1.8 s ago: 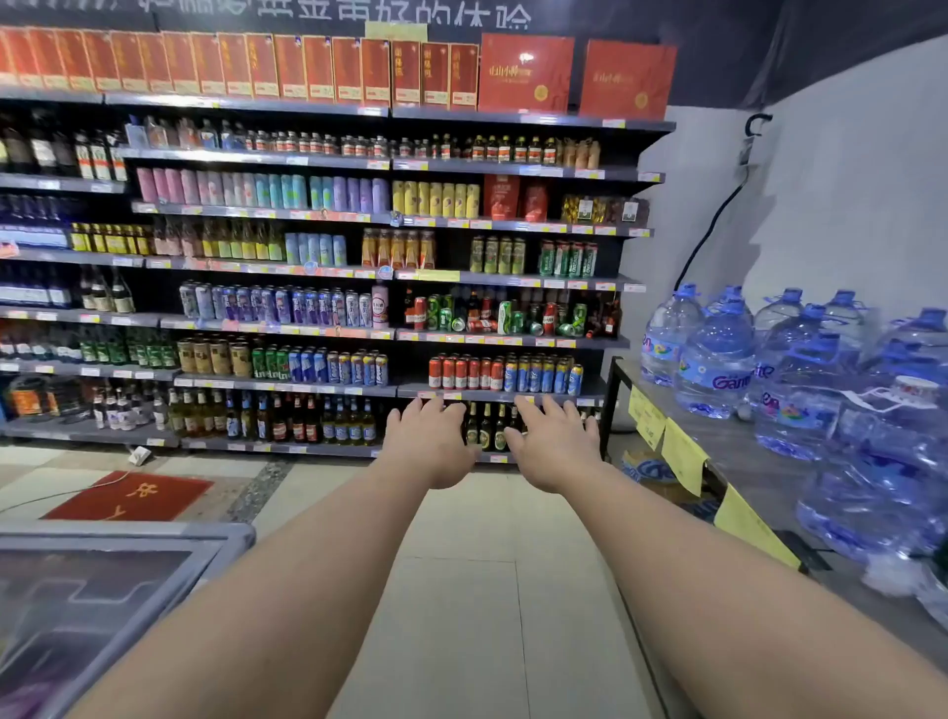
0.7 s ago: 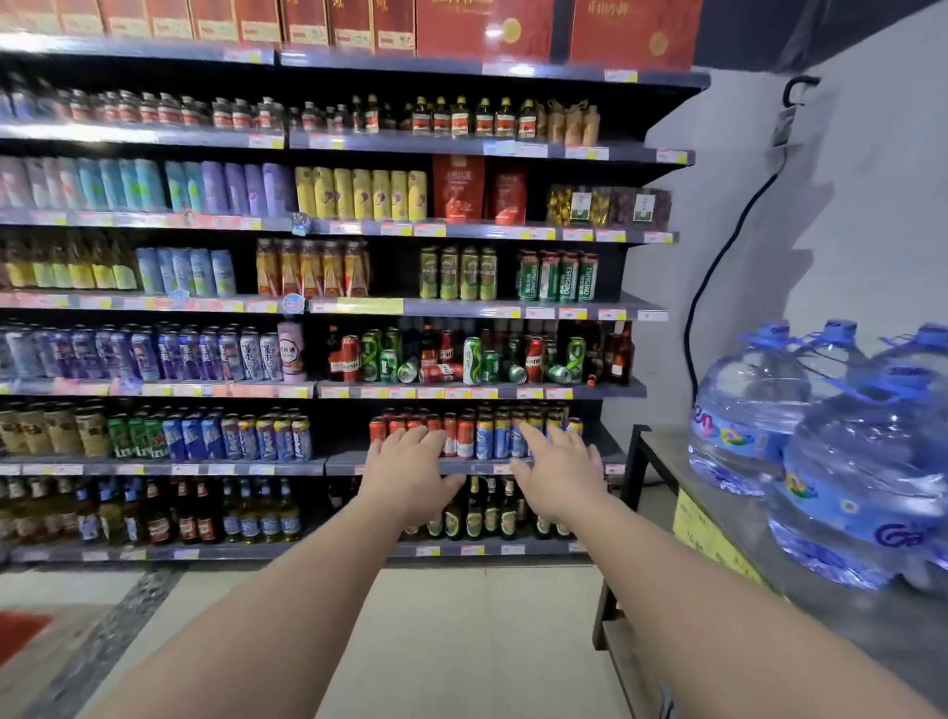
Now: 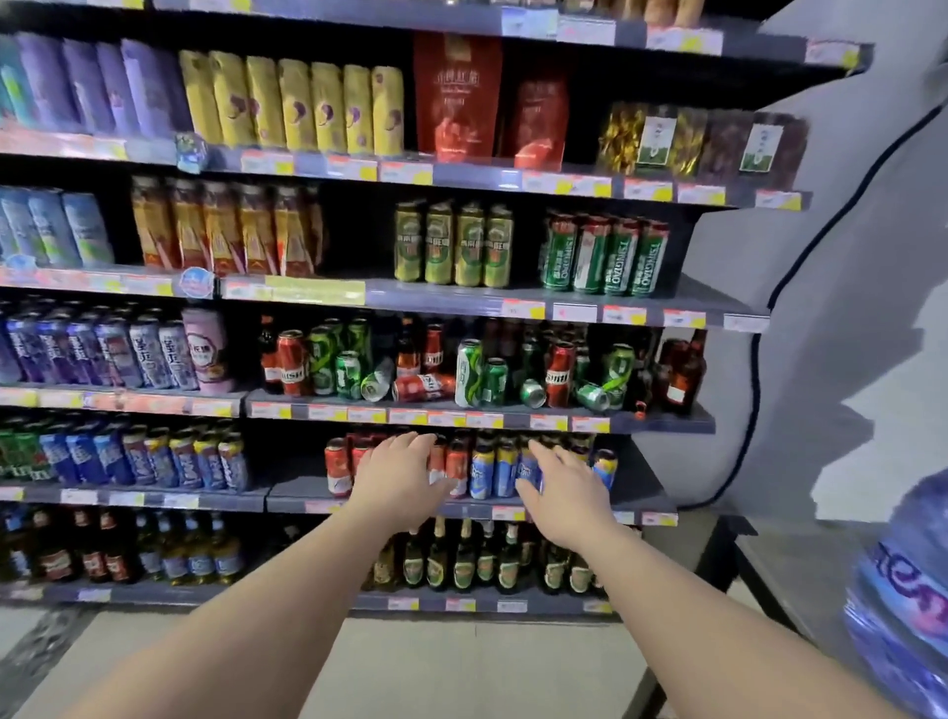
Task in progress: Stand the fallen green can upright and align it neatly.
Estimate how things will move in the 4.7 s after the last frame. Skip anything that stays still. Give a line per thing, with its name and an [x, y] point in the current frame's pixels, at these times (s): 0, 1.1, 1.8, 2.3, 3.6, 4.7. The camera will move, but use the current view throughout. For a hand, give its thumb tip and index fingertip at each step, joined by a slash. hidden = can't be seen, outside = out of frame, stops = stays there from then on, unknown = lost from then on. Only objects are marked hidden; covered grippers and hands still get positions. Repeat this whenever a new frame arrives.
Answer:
small green beer can: [591, 396] [591, 396] [589, 382] stops
brown glass beer bottle: [640, 391] [640, 391] [640, 391] [640, 391] [641, 381] [637, 365]
left hand: [457, 471]/[431, 425] [540, 403]/[524, 381] [526, 383]/[519, 378] [521, 371]/[519, 374] [548, 384]/[512, 370] [551, 377]/[532, 367]
right hand: [517, 474]/[531, 435] [588, 401]/[609, 383] [579, 379]/[599, 374] [578, 382]/[599, 371] [638, 396]/[655, 393] [604, 385]/[609, 388]

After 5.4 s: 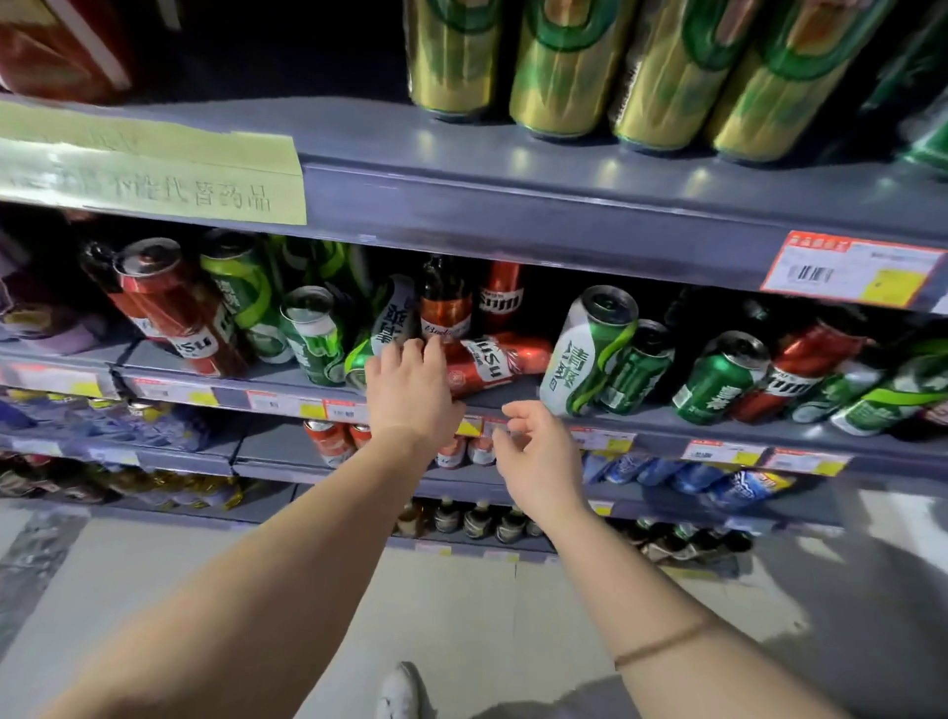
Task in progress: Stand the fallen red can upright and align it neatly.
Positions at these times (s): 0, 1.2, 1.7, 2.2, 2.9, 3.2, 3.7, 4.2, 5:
tall red Wusu can: [493, 362] [486, 328] [486, 321] [475, 322] stops
tall green and white can: [382, 329] [382, 332] [379, 303] [392, 323] [397, 329] stops
tall red Wusu can: [181, 308] [181, 308] [181, 308] [181, 308] [176, 295] [166, 305] [137, 333] [145, 331] [358, 374]
small green beer can: [314, 335] [314, 335] [314, 335] [314, 335] [314, 335] [314, 335] [314, 335] [298, 334] [473, 439]
left hand: [462, 390]/[433, 331] [407, 369]/[338, 349] [401, 317]/[343, 286] [396, 373]/[355, 338] [220, 330]/[169, 310] [206, 345]/[160, 310] [185, 363]/[163, 329] [189, 370]/[145, 313] [385, 433]/[358, 365]
right hand: [498, 427]/[501, 406] [492, 370]/[519, 354] [472, 373]/[517, 355] [417, 423]/[416, 396] [277, 398]/[261, 388] [247, 391]/[251, 378] [277, 358]/[343, 328] [264, 353]/[311, 311] [431, 439]/[510, 413]

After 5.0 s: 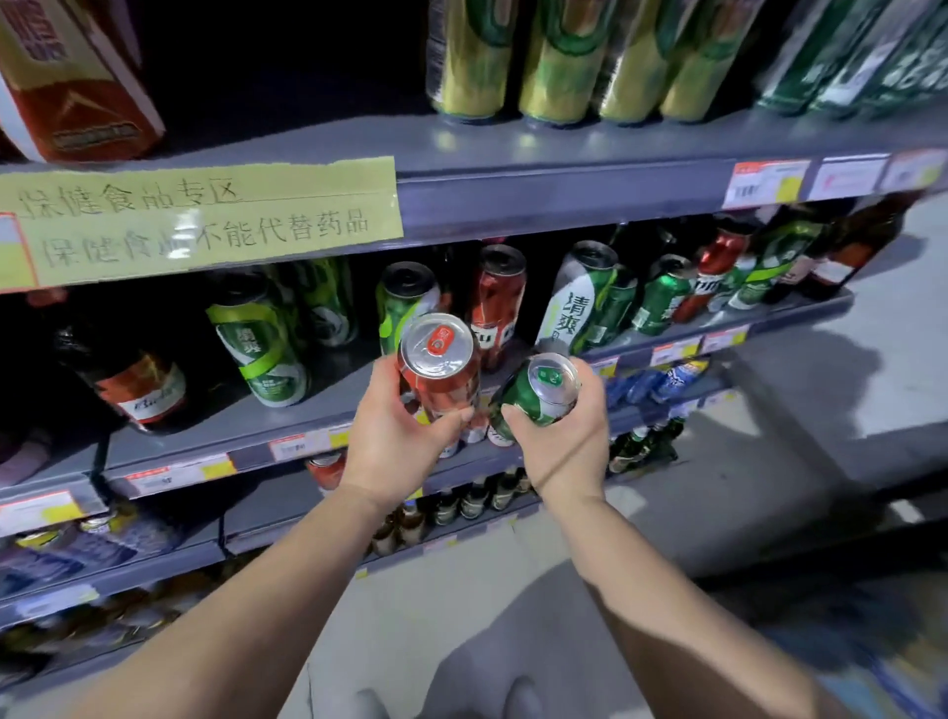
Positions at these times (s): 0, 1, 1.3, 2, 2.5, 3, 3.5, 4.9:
tall red Wusu can: [440, 368] [535, 298] stops
small green beer can: [535, 394] [673, 340] [685, 338] [763, 319] [784, 300] [738, 279] [701, 270] [701, 270]
tall red Wusu can: [711, 270] [711, 270] [711, 270] [711, 270] [711, 269] [712, 307] [700, 321] [596, 340]
tall green and white can: [773, 259] [773, 259] [773, 259] [773, 259] [773, 259] [773, 259] [773, 259] [757, 300]
left hand: [475, 412]/[429, 362] [555, 327]/[514, 310] [606, 337]/[570, 336] [721, 296]/[690, 264] [763, 253]/[703, 234] [745, 315]/[731, 270] [735, 330]/[710, 284] [634, 319]/[578, 306]
right hand: [504, 406]/[559, 361] [661, 352]/[687, 304] [673, 348]/[696, 309] [746, 326]/[773, 297] [766, 309]/[792, 278] [727, 289]/[742, 258] [715, 278]/[729, 244] [756, 306]/[768, 247]

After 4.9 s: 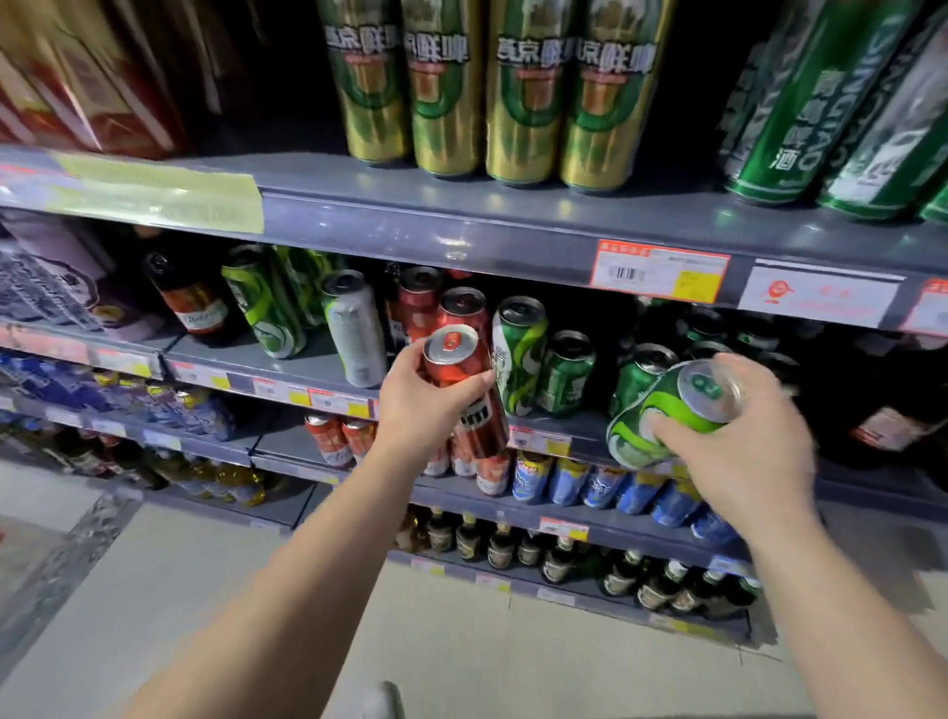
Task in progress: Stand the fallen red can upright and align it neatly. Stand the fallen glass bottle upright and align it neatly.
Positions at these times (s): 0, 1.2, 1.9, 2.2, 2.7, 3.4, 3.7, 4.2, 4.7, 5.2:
tall red Wusu can: [465, 385] [407, 332] stops
tall green and white can: [671, 414] [435, 388] [284, 345] [289, 304] [314, 303] stops
tall green and white can: [518, 354] [518, 354] [502, 360] [385, 351] [243, 327] [213, 296] [238, 298] [230, 297] stops
brown glass beer bottle: [187, 289] [187, 289] [187, 289] [187, 289] [187, 289] [187, 289] [187, 289] [191, 282] [171, 349] [562, 509]
left hand: [492, 375]/[452, 346] [442, 447]/[439, 372] [319, 357]/[292, 338] [314, 316]/[279, 306] [252, 356]/[271, 324] [236, 334]/[211, 309] [255, 334]/[239, 314] [213, 300]/[184, 276] [192, 386]/[168, 341] [561, 594]/[553, 503]
right hand: [646, 415]/[706, 356] [398, 386]/[441, 339] [479, 372]/[529, 323] [363, 372]/[402, 314] [221, 345]/[273, 289] [237, 310]/[275, 311] [248, 320]/[283, 318] [202, 341]/[223, 332] [141, 380]/[217, 326] [489, 565]/[579, 495]

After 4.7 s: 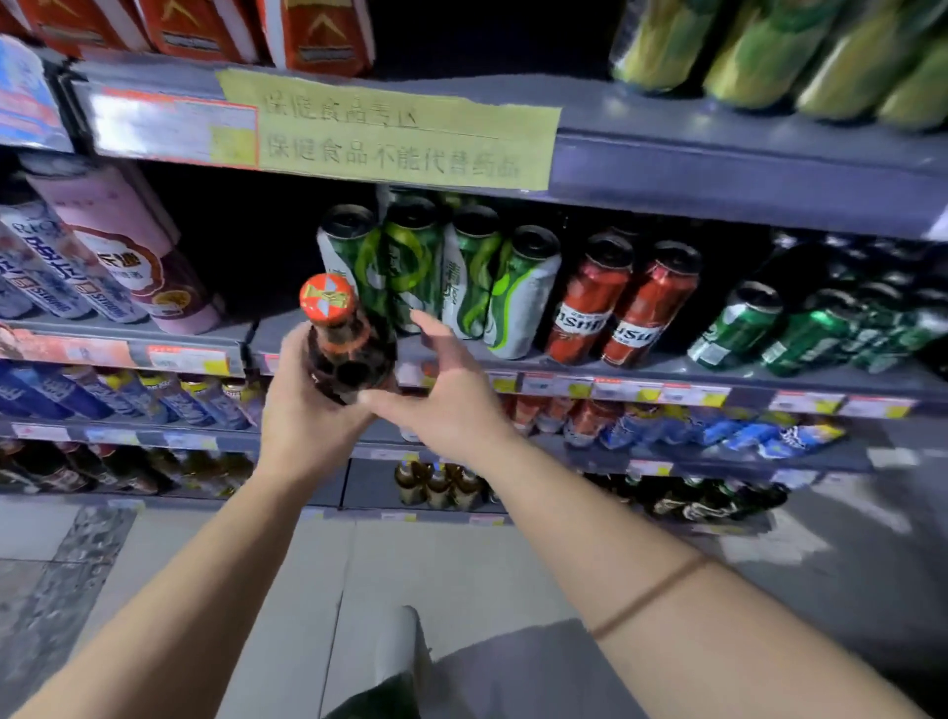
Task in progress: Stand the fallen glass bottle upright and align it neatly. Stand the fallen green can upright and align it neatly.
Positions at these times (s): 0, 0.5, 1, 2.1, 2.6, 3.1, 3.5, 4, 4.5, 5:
brown glass beer bottle: [345, 344] outside outside outside outside outside outside outside outside outside
tall red Wusu can: hidden hidden hidden outside outside outside outside outside outside [706, 353]
left hand: [389, 387]/[340, 334] [946, 554]/[903, 467] outside outside outside outside/[944, 329] outside/[930, 327] outside/[936, 332] outside [675, 385]/[630, 331]
right hand: [360, 391]/[410, 310] [926, 544]/outside outside [943, 330]/outside outside outside outside outside [936, 436]/outside [654, 399]/[685, 361]

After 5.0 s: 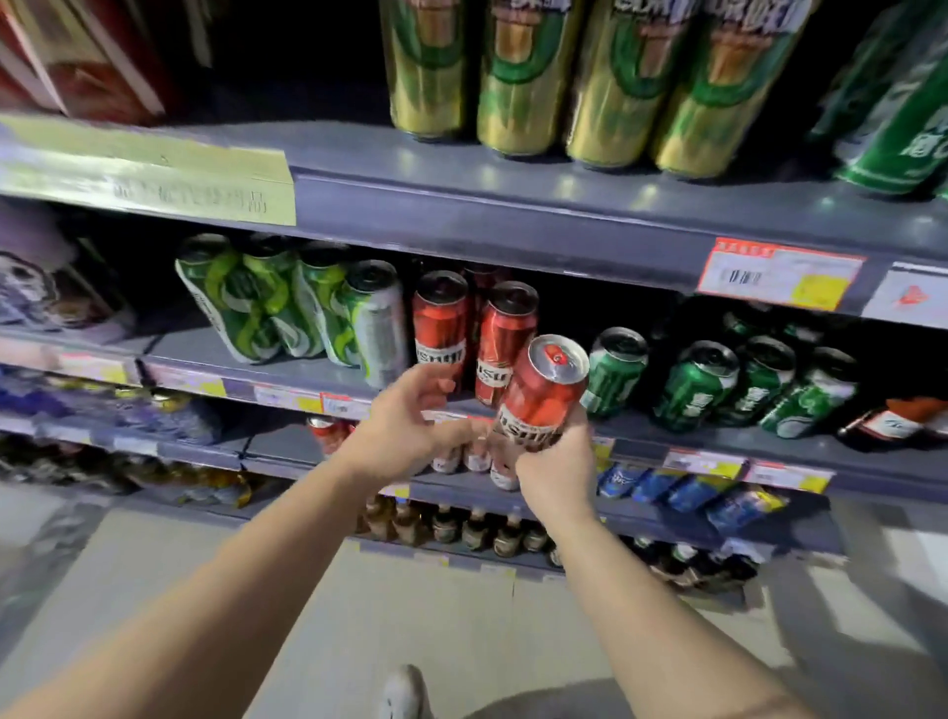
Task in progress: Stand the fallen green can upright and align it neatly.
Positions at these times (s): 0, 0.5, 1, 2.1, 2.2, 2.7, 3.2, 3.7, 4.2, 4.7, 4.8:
small green beer can: [696, 385] [696, 385] [696, 385] [696, 385] [696, 385] [688, 371] [701, 368] stops
tall red Wusu can: [538, 397] [542, 373] [529, 335] [494, 328] stops
small green beer can: [613, 372] [613, 372] [613, 372] [656, 336] [673, 326] [699, 314] stops
left hand: [483, 428]/[459, 369] [476, 388]/[511, 374] [482, 388]/[501, 366] [644, 372]/[634, 346] [629, 381]/[644, 348] [675, 417]/[668, 390] [690, 413]/[657, 361] [706, 411]/[661, 368] [697, 410]/[656, 369] stops
right hand: [485, 441]/[531, 404] [500, 405]/[549, 383] [503, 375]/[537, 369] [690, 419]/[715, 395] [692, 420]/[712, 394] [779, 422]/[833, 410] [759, 406]/[837, 394] [764, 407]/[834, 395] [779, 408]/[817, 408] [774, 410]/[813, 417] [777, 411]/[811, 414]

